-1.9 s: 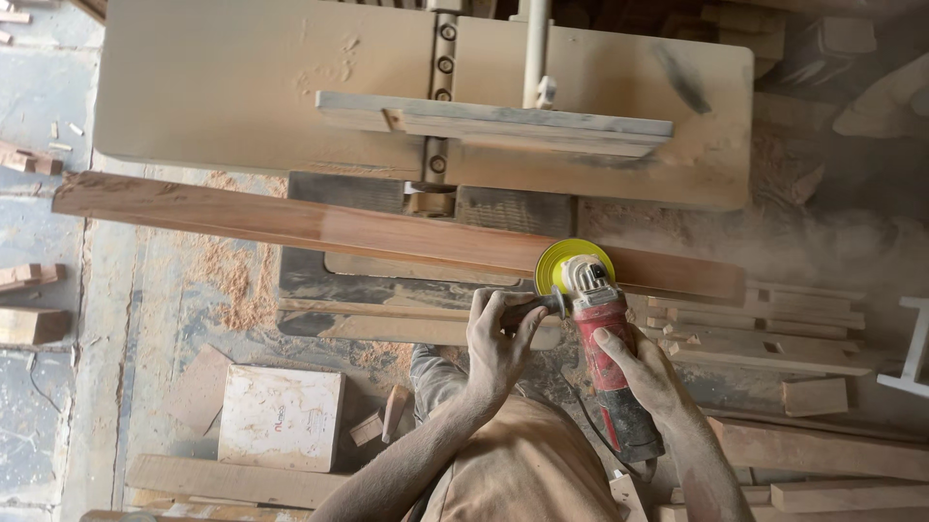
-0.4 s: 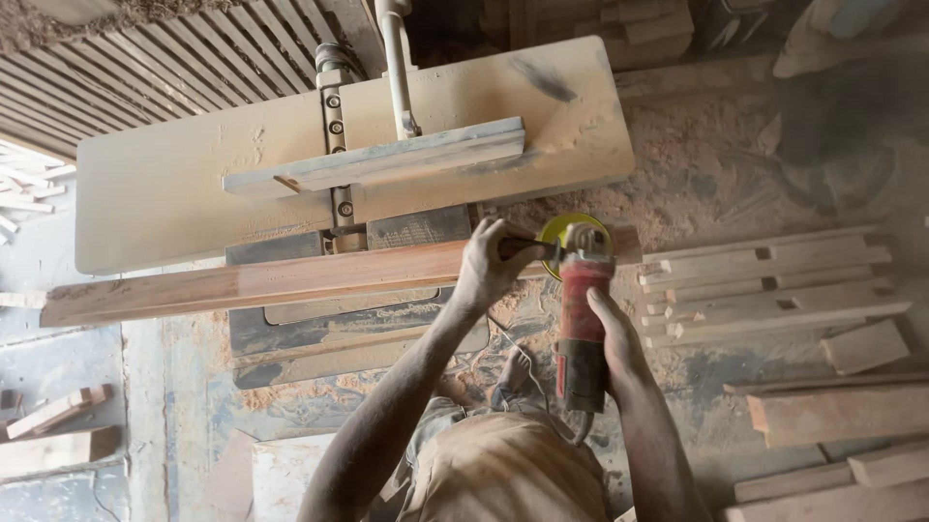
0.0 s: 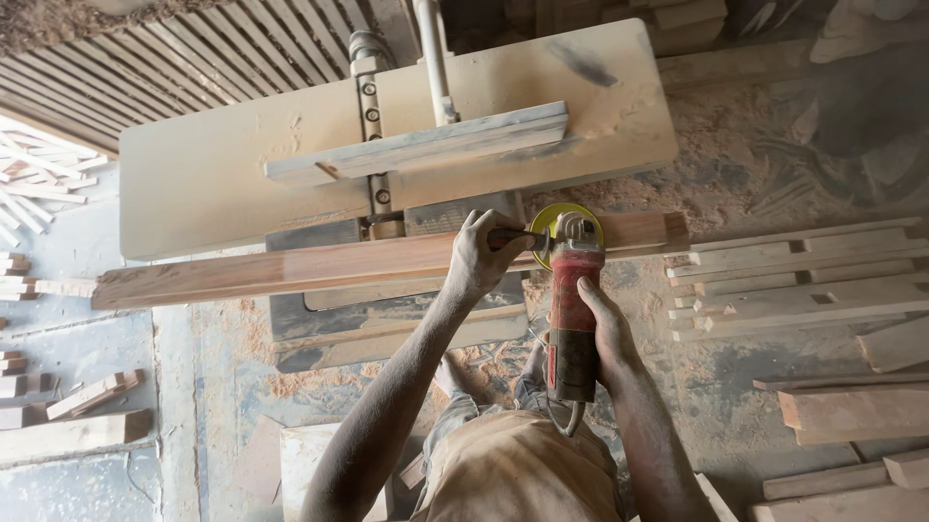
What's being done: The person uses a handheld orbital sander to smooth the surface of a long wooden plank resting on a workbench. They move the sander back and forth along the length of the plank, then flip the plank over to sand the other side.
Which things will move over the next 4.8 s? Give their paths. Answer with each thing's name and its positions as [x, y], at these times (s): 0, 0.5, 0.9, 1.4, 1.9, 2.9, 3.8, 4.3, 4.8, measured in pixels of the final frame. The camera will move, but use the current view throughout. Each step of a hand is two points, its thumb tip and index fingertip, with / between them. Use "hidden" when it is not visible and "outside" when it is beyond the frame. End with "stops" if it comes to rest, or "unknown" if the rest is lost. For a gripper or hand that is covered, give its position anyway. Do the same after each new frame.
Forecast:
red sander with yellow disc: [575, 297] [491, 319] [430, 330] [334, 331] [378, 333] [581, 326] [685, 304] [620, 293] [579, 300]
left hand: [530, 240]/[518, 228] [444, 268]/[433, 258] [381, 285]/[370, 276] [267, 304]/[265, 300] [310, 322]/[302, 317] [516, 299]/[505, 289] [645, 252]/[635, 239] [576, 236]/[567, 225] [536, 245]/[527, 233]
right hand: [584, 280]/[564, 293] [499, 301]/[481, 321] [433, 313]/[423, 335] [326, 323]/[335, 320] [359, 334]/[377, 328] [575, 326]/[573, 326] [700, 295]/[677, 300] [632, 277]/[606, 292] [590, 282]/[570, 298]

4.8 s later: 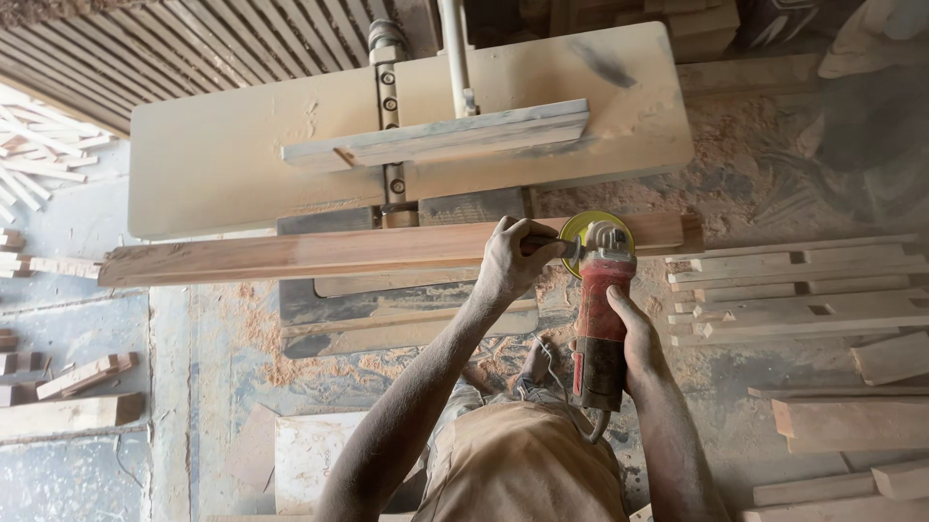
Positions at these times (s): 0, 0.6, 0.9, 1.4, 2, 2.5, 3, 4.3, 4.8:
red sander with yellow disc: [602, 304] [538, 317] [505, 324] [441, 335] [291, 340] [144, 360] [191, 353] [270, 345] [155, 355]
left hand: [561, 248]/[551, 235] [491, 269]/[482, 257] [456, 278]/[447, 267] [383, 301]/[377, 291] [223, 350]/[216, 343] [91, 375]/[88, 370] [143, 357]/[142, 349] [204, 340]/[207, 330] [108, 372]/[113, 366]
right hand: [614, 288]/[591, 303] [546, 301]/[530, 322] [513, 306]/[496, 330] [445, 318]/[438, 339] [287, 330]/[307, 338] [125, 357]/[161, 350] [179, 349]/[214, 347] [284, 330]/[308, 341] [145, 352]/[178, 352]

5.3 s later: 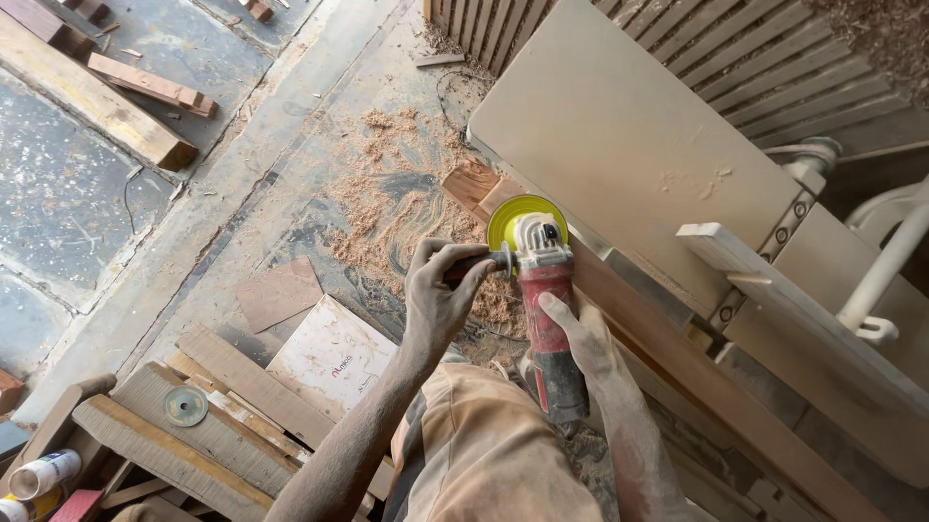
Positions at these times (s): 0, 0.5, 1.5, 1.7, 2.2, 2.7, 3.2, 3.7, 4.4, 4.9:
red sander with yellow disc: [546, 302] [631, 383] [748, 490] [779, 516] [748, 485] [675, 400] [601, 326] [546, 258] [548, 277] [618, 339]
left hand: [489, 264]/[481, 246] [587, 339]/[578, 317] [738, 431]/[723, 410] [778, 458]/[763, 434] [738, 423]/[731, 400] [647, 341]/[641, 321] [552, 274]/[547, 255] [488, 219]/[483, 205] [495, 242]/[489, 221] [575, 297]/[570, 277]
right hand: [548, 298]/[539, 287] [629, 380]/[611, 374] [747, 482]/[714, 470] [778, 509]/[746, 498] [753, 475]/[720, 476] [684, 393]/[659, 401] [612, 318]/[599, 324] [544, 247]/[541, 247] [551, 267]/[546, 256] [619, 329]/[598, 325]

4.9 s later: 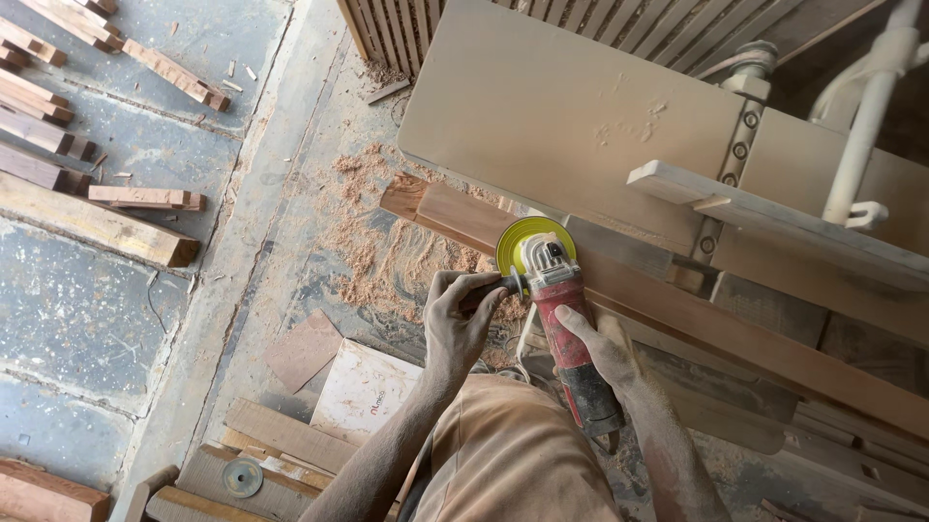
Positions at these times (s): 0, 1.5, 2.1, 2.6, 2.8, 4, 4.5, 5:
red sander with yellow disc: [563, 319] [771, 390] [864, 420] outside outside outside outside outside
long reddish wooden plank: [646, 302] [646, 302] [646, 302] [646, 302] [646, 302] [644, 226] [595, 223] [613, 221]
left hand: [503, 292]/[493, 274] [741, 347]/[730, 329] [834, 368]/[829, 351] outside/[925, 373] outside [743, 272]/[764, 218] [728, 280]/[726, 243] [756, 255]/[752, 232]
right hand: [561, 308]/[551, 308] [770, 383]/[735, 375] [861, 413]/[813, 403] outside/[875, 419] outside/[893, 423] outside outside outside

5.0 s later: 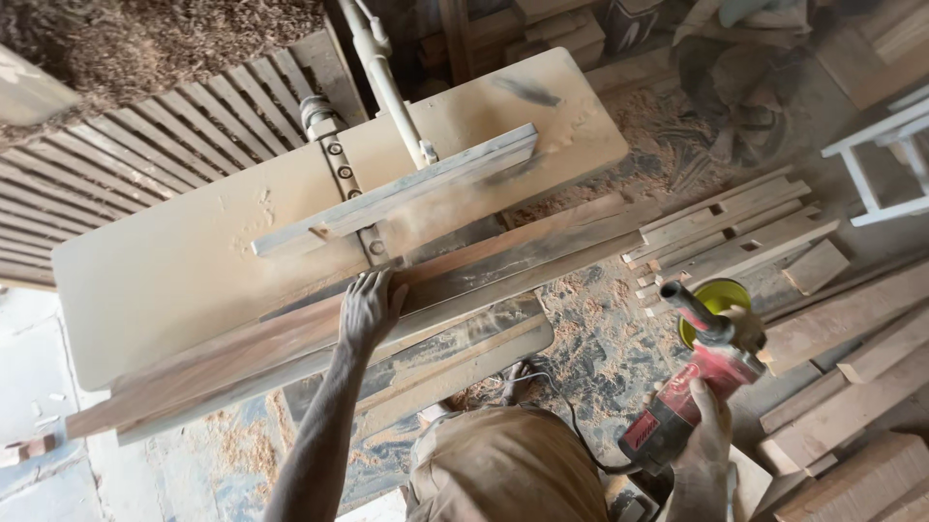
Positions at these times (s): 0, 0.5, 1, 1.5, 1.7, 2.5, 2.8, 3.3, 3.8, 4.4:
red sander with yellow disc: [700, 377] [682, 353] [630, 358] [643, 358] [637, 352] [440, 384] [288, 496] outside outside outside
long reddish wooden plank: [385, 302] [403, 298] [385, 328] [371, 321] [374, 322] [444, 293] stops
left hand: [406, 286]/[394, 271] [386, 341]/[360, 301] [393, 359]/[342, 332] [447, 349]/[446, 313] [422, 357]/[430, 321] [311, 481]/[309, 464] outside outside outside outside
right hand: [695, 382]/[688, 373] [676, 358]/[680, 351] [625, 365]/[622, 352] [639, 362]/[631, 349] [634, 358]/[628, 344] [433, 391]/[436, 375] [280, 520]/[289, 489] outside outside outside/[220, 518]

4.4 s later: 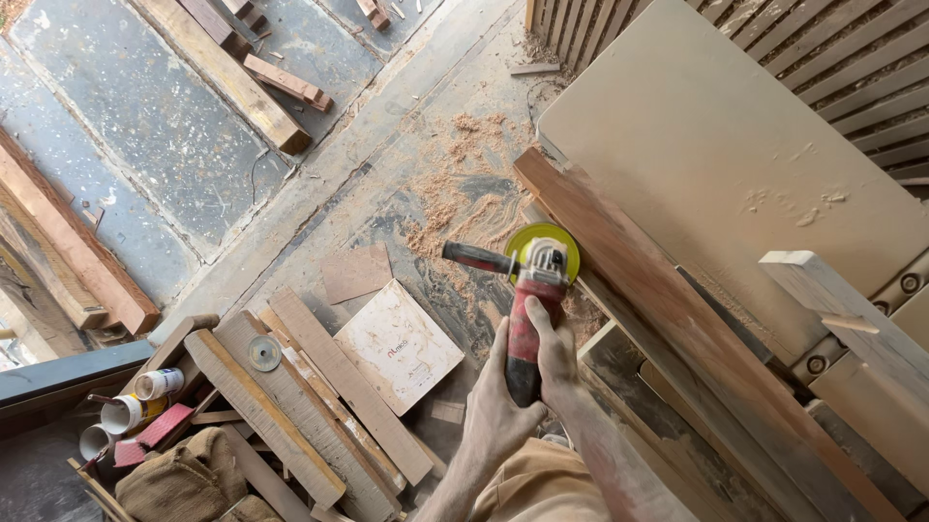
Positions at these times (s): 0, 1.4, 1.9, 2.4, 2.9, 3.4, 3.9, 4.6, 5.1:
red sander with yellow disc: [534, 307] outside outside outside outside outside [606, 362] [580, 312] [666, 404]
left hand: [543, 396]/[495, 314] outside outside outside outside outside [549, 347]/[527, 328] [522, 288]/[507, 273] [618, 368]/[598, 348]
right hand: [532, 302]/[525, 291] outside/[750, 508] outside outside outside outside/[694, 512] [603, 349]/[586, 337] [580, 296]/[564, 293] [666, 382]/[642, 371]

